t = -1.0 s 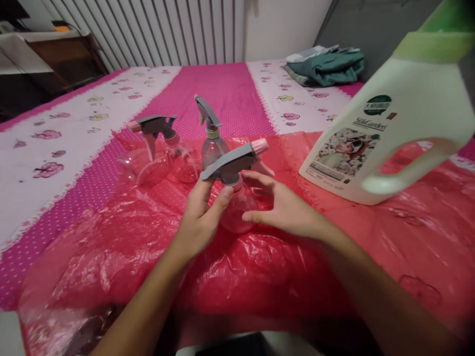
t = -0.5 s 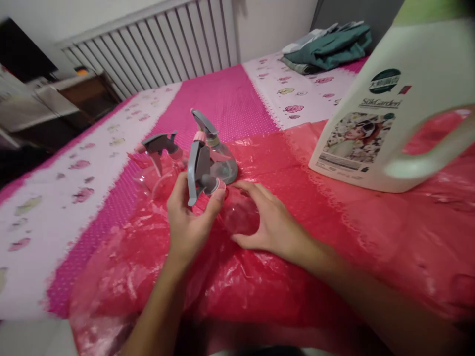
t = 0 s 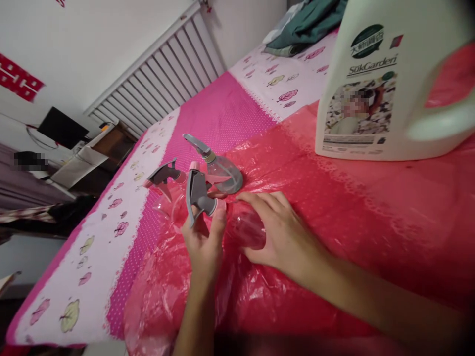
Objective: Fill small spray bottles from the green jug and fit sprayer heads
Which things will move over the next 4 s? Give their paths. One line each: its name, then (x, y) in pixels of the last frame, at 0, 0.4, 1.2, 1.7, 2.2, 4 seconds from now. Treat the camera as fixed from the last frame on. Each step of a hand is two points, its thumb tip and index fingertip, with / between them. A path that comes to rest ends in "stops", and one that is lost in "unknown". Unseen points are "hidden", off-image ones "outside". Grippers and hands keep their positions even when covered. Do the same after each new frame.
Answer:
pink spray bottle with grey and pink sprayer: (234, 218) (241, 216) (231, 238) (236, 229) (232, 236) (208, 244)
left hand: (222, 200)/(220, 198) (228, 203)/(231, 193) (202, 214)/(226, 200) (204, 209)/(211, 182) (212, 214)/(204, 175) (153, 218)/(167, 204)
right hand: (248, 243)/(234, 199) (249, 244)/(240, 199) (241, 296)/(213, 221) (238, 273)/(220, 205) (242, 282)/(226, 218) (242, 208)/(219, 237)

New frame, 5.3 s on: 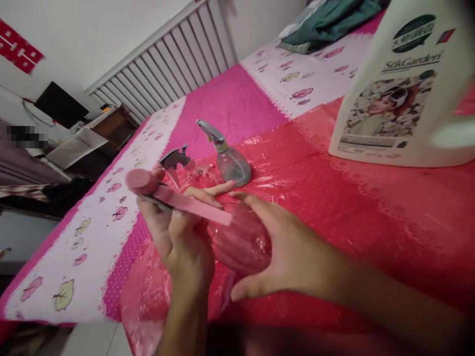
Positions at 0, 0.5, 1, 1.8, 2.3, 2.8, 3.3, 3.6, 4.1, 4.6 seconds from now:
pink spray bottle with grey and pink sprayer: (223, 229) (231, 240) (231, 243) (245, 245) (260, 217) (345, 191) (344, 188) (350, 182) (279, 149) (254, 147)
pink spray bottle with dark grey sprayer: (191, 170) (191, 170) (191, 170) (191, 170) (191, 170) (191, 170) (191, 170) (191, 170) (191, 170) (160, 167)
left hand: (191, 188)/(169, 177) (238, 197)/(206, 175) (240, 207)/(204, 180) (275, 224)/(229, 196) (268, 235)/(223, 176) (236, 242)/(244, 228) (218, 235)/(229, 232) (208, 228)/(217, 225) (148, 182)/(142, 175) (173, 165)/(175, 152)
right hand: (225, 292)/(229, 196) (226, 284)/(231, 222) (231, 275)/(215, 214) (241, 270)/(217, 221) (257, 252)/(245, 200) (320, 208)/(330, 171) (313, 209)/(327, 170) (324, 200)/(331, 161) (270, 171)/(278, 136) (245, 158)/(255, 133)

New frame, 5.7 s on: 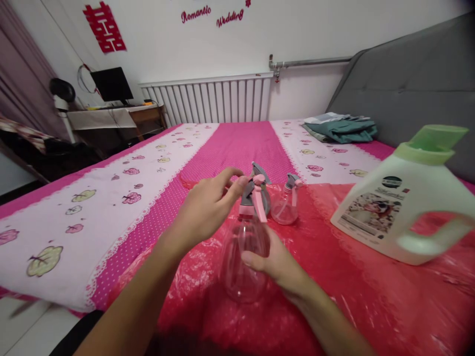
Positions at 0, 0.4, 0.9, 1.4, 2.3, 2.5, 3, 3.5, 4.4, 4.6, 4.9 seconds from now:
pink spray bottle with dark grey sprayer: (246, 252) (263, 264) (261, 254) (225, 200) (233, 197) stops
clear pink bottle body: (202, 201) (202, 201) (202, 201) (202, 201) (202, 199) (199, 202) (164, 212) (233, 247) (237, 251) stops
grey and pink sprayer head with tube: hidden hidden hidden (235, 190) (221, 190) (220, 190) (181, 177) (234, 224) (236, 223) (235, 222) (232, 221)
left hand: (250, 179)/(248, 181) (268, 196)/(266, 199) (268, 197)/(259, 201) (225, 174)/(220, 176) (216, 180)/(211, 176) (214, 197)/(205, 185) (175, 205)/(156, 192) (228, 263)/(222, 231) (240, 232)/(242, 231) (240, 231)/(231, 230) (236, 239)/(235, 226)
right hand: (237, 257)/(239, 219) (279, 267)/(246, 230) (257, 265)/(257, 217) (270, 254)/(270, 224) (309, 258)/(299, 247) (319, 260)/(308, 249) (320, 270)/(309, 256) (217, 252)/(237, 214) (224, 256)/(226, 227) (222, 255)/(226, 232) (226, 255)/(227, 233)

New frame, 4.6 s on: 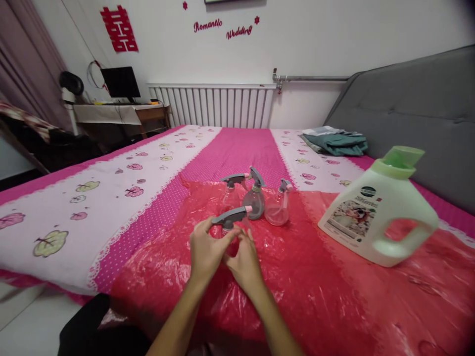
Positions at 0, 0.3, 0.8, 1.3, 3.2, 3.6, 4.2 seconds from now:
clear pink bottle body: (229, 247) (230, 246) (230, 250) (225, 248) (239, 237) stops
grey and pink sprayer head with tube: (231, 218) (229, 216) (225, 219) (201, 195) (210, 230) stops
pale green detergent jug: (375, 213) (375, 213) (375, 213) (375, 213) (376, 208) (377, 206) (420, 217)
translucent green jug cap: (399, 161) (399, 161) (399, 161) (399, 161) (399, 161) (411, 154) outside
left hand: (235, 226)/(227, 225) (232, 231)/(231, 221) (234, 231)/(233, 222) (219, 201)/(214, 197) unknown
right hand: (217, 247)/(222, 227) (221, 248)/(223, 228) (221, 249)/(222, 231) (212, 248)/(224, 231) (402, 219)/(428, 215) (402, 206)/(407, 208) outside/(450, 235)

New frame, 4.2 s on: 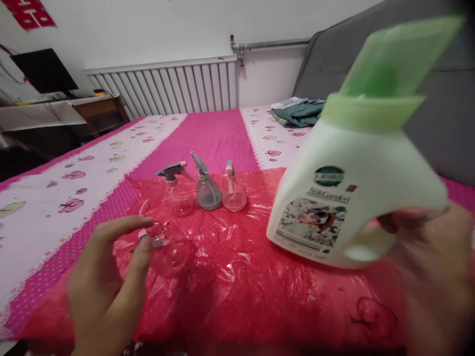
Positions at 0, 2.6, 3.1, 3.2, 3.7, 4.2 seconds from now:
clear pink bottle body: (168, 251) (195, 224) (197, 226) (199, 225) (201, 232) (201, 232)
pale green detergent jug: (349, 188) hidden hidden hidden (316, 208) (314, 214)
translucent green jug cap: (390, 74) hidden hidden hidden (316, 146) (307, 156)
left hand: (151, 232)/(150, 220) (209, 221)/(190, 193) (208, 222)/(196, 202) (209, 220)/(196, 201) (187, 202)/(184, 177) (343, 153)/(367, 145)

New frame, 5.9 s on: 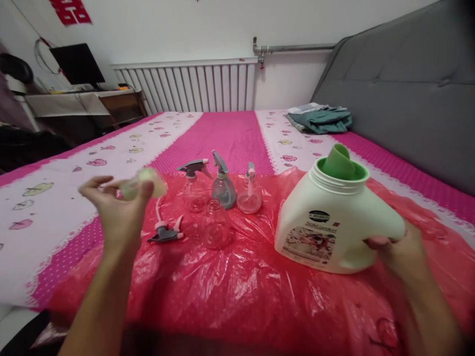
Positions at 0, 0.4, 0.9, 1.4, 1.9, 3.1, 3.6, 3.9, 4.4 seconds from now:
clear pink bottle body: (215, 226) (215, 226) (216, 224) (185, 223) (195, 238) (193, 238) (197, 240) (220, 242) (225, 244)
pale green detergent jug: (332, 220) (334, 226) (334, 221) (331, 217) (326, 215) (322, 214) (364, 209) (360, 219) (353, 236)
translucent green jug cap: (142, 186) (160, 208) (162, 204) stops
left hand: (155, 183)/(122, 182) (179, 204)/(171, 200) (225, 232)/(207, 202) (202, 229)/(180, 199) (204, 241)/(189, 215) (204, 241)/(189, 216) (202, 245)/(191, 214) (217, 253)/(217, 214) (222, 258)/(225, 225)
right hand: (361, 236)/(360, 216) (366, 237)/(370, 229) (356, 232)/(362, 219) (364, 228)/(367, 218) (358, 224)/(373, 211) (420, 205)/(343, 190) (452, 180)/(389, 172) unknown

